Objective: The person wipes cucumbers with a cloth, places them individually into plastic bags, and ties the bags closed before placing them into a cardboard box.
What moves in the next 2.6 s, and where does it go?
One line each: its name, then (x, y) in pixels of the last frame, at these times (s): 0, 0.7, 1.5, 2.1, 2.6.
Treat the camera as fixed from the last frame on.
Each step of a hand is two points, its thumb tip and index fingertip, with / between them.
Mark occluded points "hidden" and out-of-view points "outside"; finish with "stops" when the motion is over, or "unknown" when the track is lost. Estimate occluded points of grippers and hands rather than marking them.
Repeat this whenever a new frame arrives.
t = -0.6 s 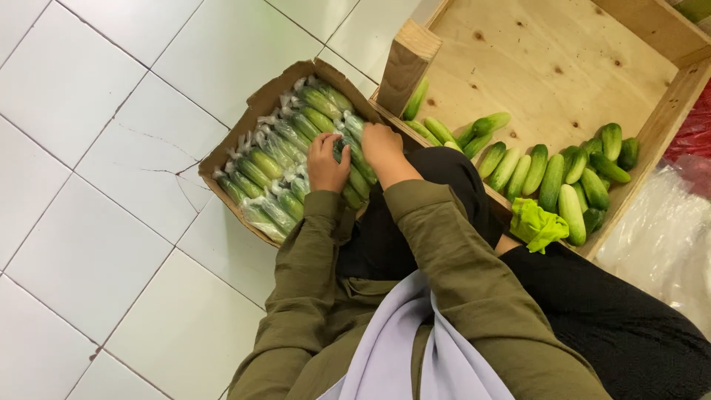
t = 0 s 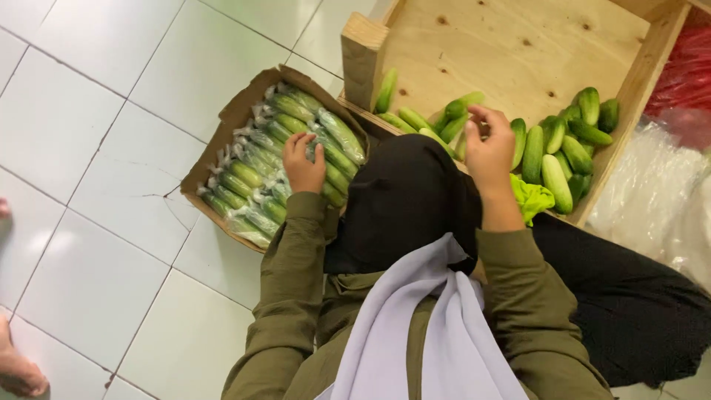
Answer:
bright green cloth: (531, 198) (515, 193) (508, 197) (539, 198) (532, 194)
pale green cucumber: hidden hidden (499, 149) (538, 132) (530, 150)
left hand: (321, 147)/(315, 138) (534, 153)/(536, 148) (508, 159)/(509, 133) (547, 147)/(552, 99) (533, 127)/(549, 147)
right hand: (470, 123)/(470, 107) (504, 212)/(522, 190) (503, 212)/(510, 204) (549, 207)/(562, 201) (551, 215)/(556, 198)

